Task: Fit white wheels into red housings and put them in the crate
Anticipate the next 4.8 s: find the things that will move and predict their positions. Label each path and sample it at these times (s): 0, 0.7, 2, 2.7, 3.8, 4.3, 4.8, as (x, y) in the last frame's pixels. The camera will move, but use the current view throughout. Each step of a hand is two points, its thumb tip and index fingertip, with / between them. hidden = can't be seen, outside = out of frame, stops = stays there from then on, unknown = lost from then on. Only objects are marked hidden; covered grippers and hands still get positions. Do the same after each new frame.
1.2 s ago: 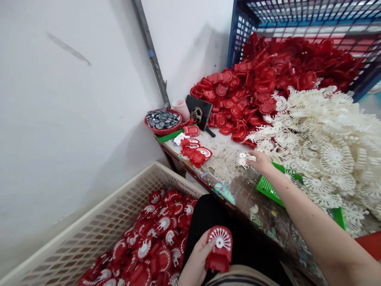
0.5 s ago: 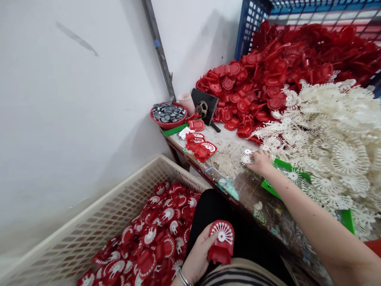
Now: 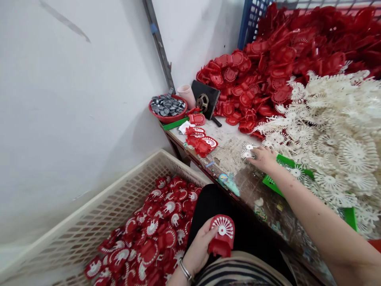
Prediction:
red housing with white wheel: (221, 235) (222, 235) (223, 235) (223, 234) (231, 225) (230, 228) (239, 237)
small white pronged wheel: hidden hidden (272, 146) (261, 163) (232, 222) (232, 225) (239, 234)
orange electric screwdriver: (376, 245) (376, 245) (376, 245) (376, 245) (376, 245) (376, 245) outside
left hand: (219, 226)/(222, 219) (219, 226)/(222, 219) (220, 225)/(223, 219) (221, 224)/(222, 218) (227, 219)/(228, 210) (229, 221)/(226, 211) (240, 228)/(235, 218)
right hand: (248, 158)/(250, 154) (248, 155)/(248, 150) (274, 142)/(279, 142) (266, 163)/(265, 161) (234, 234)/(234, 211) unknown

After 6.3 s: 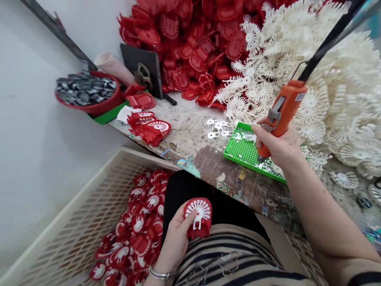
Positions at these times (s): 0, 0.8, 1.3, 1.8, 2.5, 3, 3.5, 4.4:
red housing with white wheel: (198, 217) (208, 214) (266, 195) (277, 194) (270, 194) (268, 194) (259, 188) (261, 192)
small white pronged wheel: (199, 214) (209, 212) (267, 194) (278, 192) (271, 192) (269, 193) (259, 185) (260, 188)
orange electric screwdriver: (282, 115) (286, 112) (357, 111) (361, 117) (354, 118) (349, 117) (340, 128) (329, 122)
left hand: (198, 209)/(195, 201) (208, 206)/(205, 199) (266, 194)/(272, 182) (278, 190)/(281, 177) (269, 195)/(276, 180) (267, 195)/(273, 181) (262, 177)/(259, 173) (264, 179)/(263, 178)
right hand: (252, 127)/(259, 124) (261, 123)/(266, 121) (322, 109)/(328, 107) (331, 115)/(340, 110) (320, 124)/(327, 118) (318, 125)/(322, 122) (317, 133)/(323, 127) (297, 138)/(302, 131)

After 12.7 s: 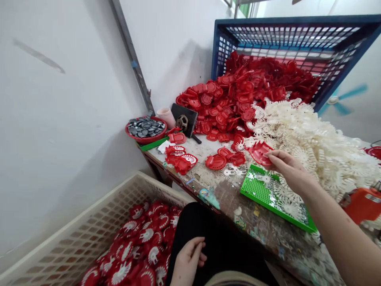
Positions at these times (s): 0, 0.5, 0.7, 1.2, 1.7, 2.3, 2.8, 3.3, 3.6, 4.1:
red plastic housing: (261, 153) (226, 269) (226, 267) (208, 251) (207, 252) (208, 251) (208, 248) (211, 252) (212, 258) (209, 257)
white spoked wheel: hidden hidden hidden hidden hidden hidden (267, 139) (213, 241) (211, 249) (208, 248)
left hand: (204, 241)/(204, 240) (227, 270)/(226, 239) (227, 267)/(231, 262) (210, 248)/(210, 241) (208, 253)/(207, 238) (208, 251)/(207, 239) (208, 247)/(207, 236) (213, 254)/(212, 236) (213, 263)/(210, 240) (209, 255)/(208, 240)
right hand: (267, 155)/(265, 156) (242, 277)/(234, 274) (236, 267)/(229, 263) (264, 177)/(260, 175) (260, 161)/(264, 159) (266, 148)/(271, 145) (266, 142)/(267, 141) (215, 236)/(210, 226) (214, 248)/(207, 237) (211, 250)/(205, 237)

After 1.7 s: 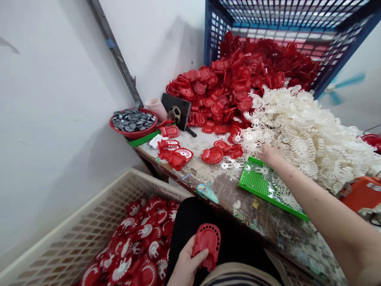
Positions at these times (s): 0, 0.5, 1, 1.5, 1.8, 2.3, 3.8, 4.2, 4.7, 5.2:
red plastic housing: (207, 245) (207, 244) (208, 241) (211, 246) (212, 251) (210, 250) (210, 250) (202, 183) (201, 178) (201, 178)
white spoked wheel: hidden hidden (266, 130) (213, 236) (210, 243) (208, 242) (208, 243) (202, 177) (203, 173) (203, 173)
red plastic housing: hidden hidden hidden hidden hidden hidden hidden hidden (221, 148) (230, 145)
left hand: (208, 247)/(206, 232) (208, 246)/(206, 232) (207, 241)/(206, 229) (213, 248)/(211, 230) (213, 256)/(210, 233) (209, 249)/(207, 234) (203, 246)/(203, 231) (198, 241)/(203, 233) (204, 242)/(206, 237) (203, 241)/(206, 237)
right hand: (258, 152)/(262, 150) (264, 139)/(269, 136) (264, 132)/(265, 132) (215, 231)/(209, 221) (213, 242)/(206, 231) (211, 244)/(204, 231) (210, 242)/(209, 231) (206, 177)/(205, 175) (218, 163)/(211, 156) (233, 144)/(231, 146)

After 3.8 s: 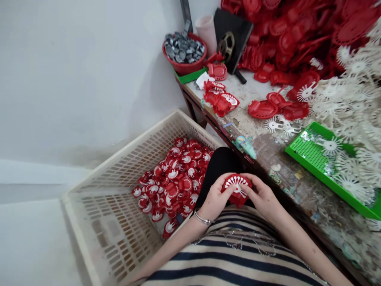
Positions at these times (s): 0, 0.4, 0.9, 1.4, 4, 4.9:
red plastic housing: (237, 189) (244, 134) (243, 129) stops
white spoked wheel: (237, 184) (247, 128) (246, 125) stops
red plastic housing: hidden hidden (280, 100) (299, 95) (233, 182) (228, 191)
left hand: (234, 184)/(235, 174) (230, 179)/(233, 176) (234, 182)/(234, 180) (233, 181)/(234, 179) (231, 174)/(231, 172) (229, 174)/(233, 176)
right hand: (241, 184)/(240, 176) (252, 128)/(249, 127) (267, 119)/(262, 108) (305, 94)/(297, 99) (380, 88)/outside (230, 185)/(225, 174)

